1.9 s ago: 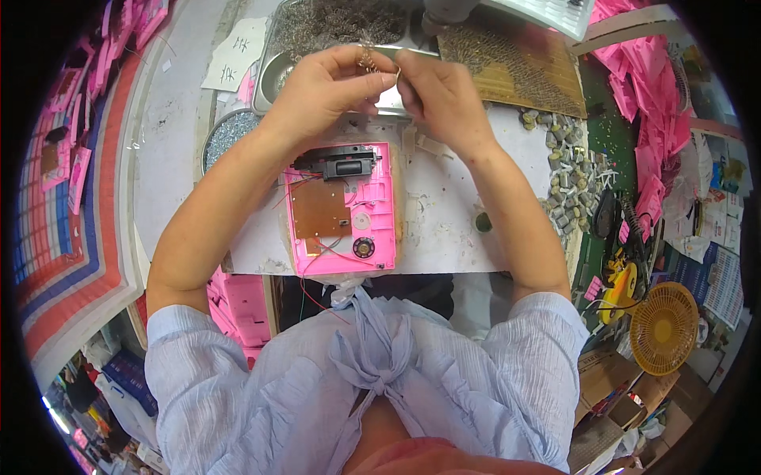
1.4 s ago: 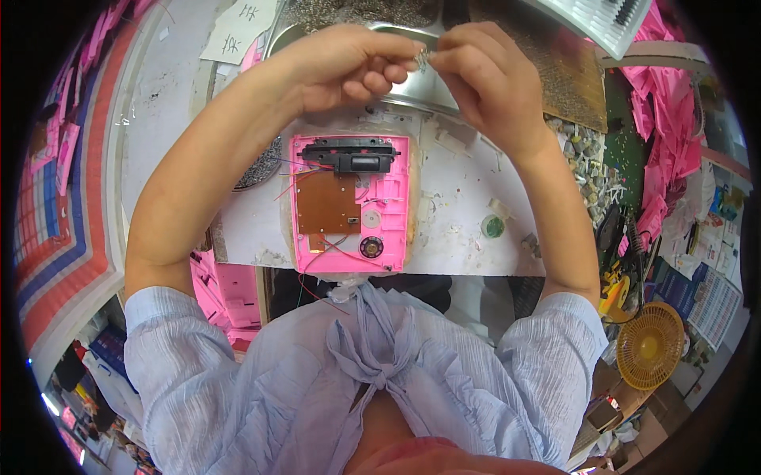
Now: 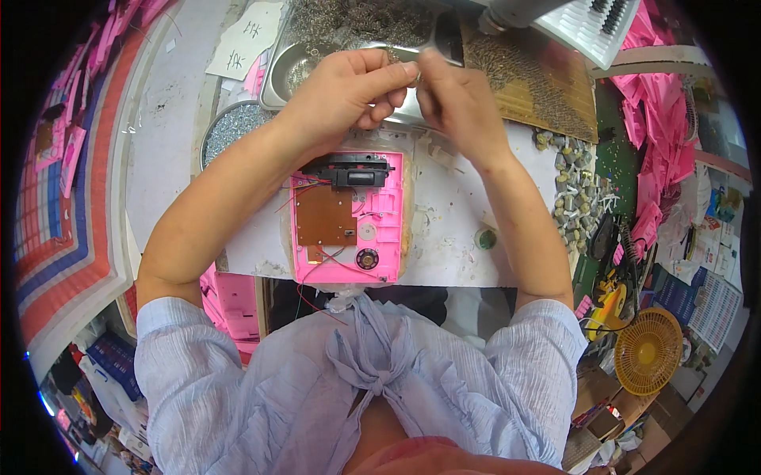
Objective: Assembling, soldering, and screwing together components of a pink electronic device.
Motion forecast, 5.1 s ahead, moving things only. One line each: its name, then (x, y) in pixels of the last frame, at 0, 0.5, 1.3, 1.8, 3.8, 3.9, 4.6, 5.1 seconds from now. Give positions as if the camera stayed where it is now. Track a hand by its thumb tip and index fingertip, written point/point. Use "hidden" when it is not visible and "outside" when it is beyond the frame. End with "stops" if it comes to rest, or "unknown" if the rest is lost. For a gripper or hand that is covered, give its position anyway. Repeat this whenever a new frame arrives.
tangled bunch of small metal springs: (404, 62) (405, 95) (417, 88) (389, 88) (396, 115) (394, 121) (422, 120) (420, 84)
left hand: (414, 72)/(405, 90) (411, 80)/(399, 95) (413, 75)/(398, 96) (400, 102)/(381, 119) (397, 102)/(373, 141) (401, 101)/(367, 140) (426, 101)/(403, 137) (422, 64)/(389, 104)
right hand: (415, 69)/(419, 103) (418, 111)/(411, 100) (427, 113)/(422, 97) (436, 105)/(433, 91) (406, 120)/(407, 110) (415, 129)/(411, 115) (425, 125)/(438, 117) (423, 96)/(436, 82)

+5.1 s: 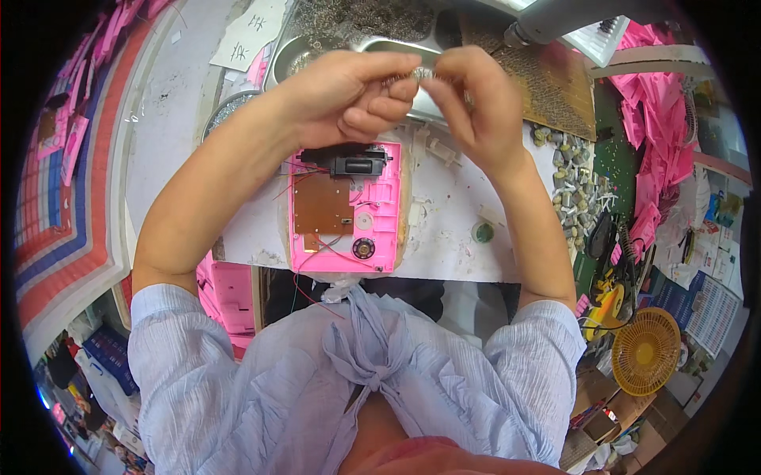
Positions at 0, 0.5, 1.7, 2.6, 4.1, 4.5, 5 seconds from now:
tangled bunch of small metal springs: (419, 75) hidden (422, 141) (448, 99) hidden hidden hidden
left hand: (420, 56)/(388, 93) (418, 118)/(402, 107) (417, 160)/(408, 152) (445, 82)/(414, 121) (404, 84)/(401, 75) (395, 70)/(399, 64) (414, 77)/(413, 65)
right hand: (421, 87)/(434, 73) (428, 98)/(431, 112) (419, 122)/(420, 166) (451, 111)/(459, 108) (456, 121)/(456, 104) (453, 106)/(458, 95) (453, 93)/(462, 91)

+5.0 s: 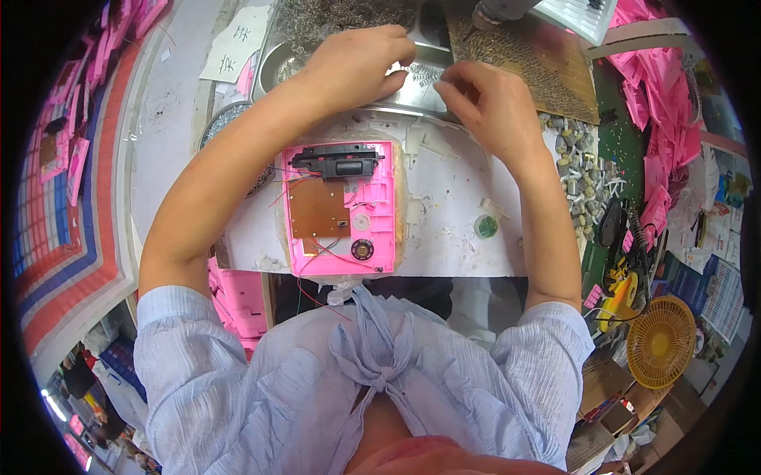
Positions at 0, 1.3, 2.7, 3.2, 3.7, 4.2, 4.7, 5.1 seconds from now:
left hand: (401, 71)/(399, 59) (406, 99)/(383, 100) (364, 76)/(371, 67) (383, 77)/(377, 72) (372, 57)/(375, 55) (391, 54)/(394, 41) (395, 76)/(397, 74) (398, 70)/(397, 74)
right hand: (442, 85)/(451, 82) (432, 75)/(426, 119) (431, 107)/(431, 91) (422, 97)/(426, 85) (423, 90)/(434, 76) (420, 74)/(428, 76) (401, 67)/(410, 78) (412, 64)/(419, 57)

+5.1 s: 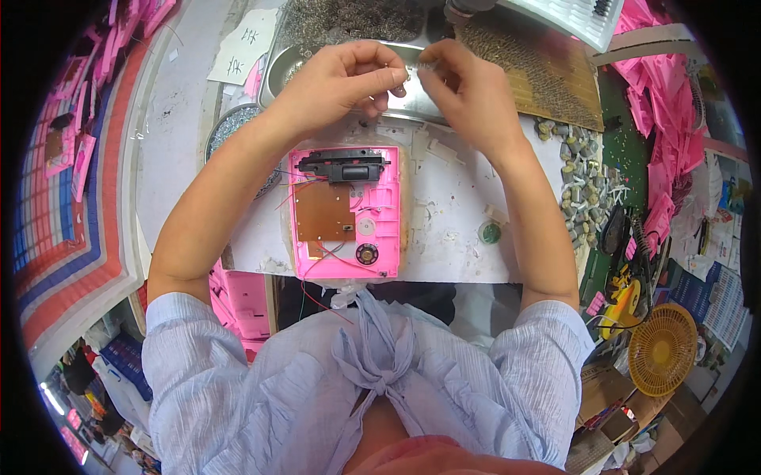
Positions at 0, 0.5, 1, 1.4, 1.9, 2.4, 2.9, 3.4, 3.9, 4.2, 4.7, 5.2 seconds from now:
tangled bunch of small metal springs: (409, 70) (414, 76) (399, 52) (409, 54) (409, 62) (407, 66) (407, 71) (407, 75) (400, 70) (424, 76) (421, 90) hidden
left hand: (405, 76)/(404, 80) (405, 78)/(406, 76) (393, 38)/(397, 44) (403, 53)/(408, 53) (392, 57)/(401, 52) (386, 65)/(409, 58) (397, 99)/(395, 74) (395, 76)/(402, 82) (399, 55)/(351, 89) (398, 58)/(373, 72) (413, 93)/(401, 84) (403, 82)/(400, 98)
right hand: (419, 71)/(426, 64) (418, 63)/(417, 83) (416, 41)/(416, 73) (418, 44)/(416, 77) (429, 51)/(423, 75) (416, 77)/(419, 66) (422, 73)/(422, 77) (414, 71)/(421, 90) (415, 73)/(423, 72) (423, 81)/(429, 70) (420, 70)/(428, 109) (429, 67)/(432, 67)

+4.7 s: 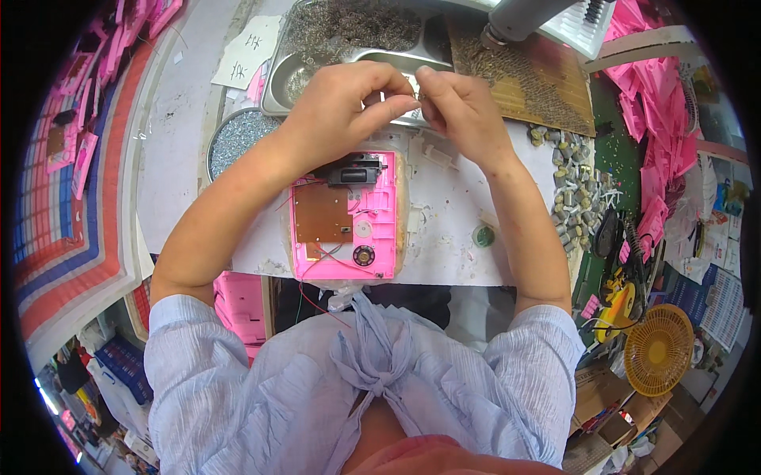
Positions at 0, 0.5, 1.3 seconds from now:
left hand: (411, 100)/(399, 92) (401, 89)/(398, 104) (379, 73)/(374, 70)
right hand: (417, 78)/(424, 115) (426, 75)/(429, 75) (501, 152)/(506, 146)

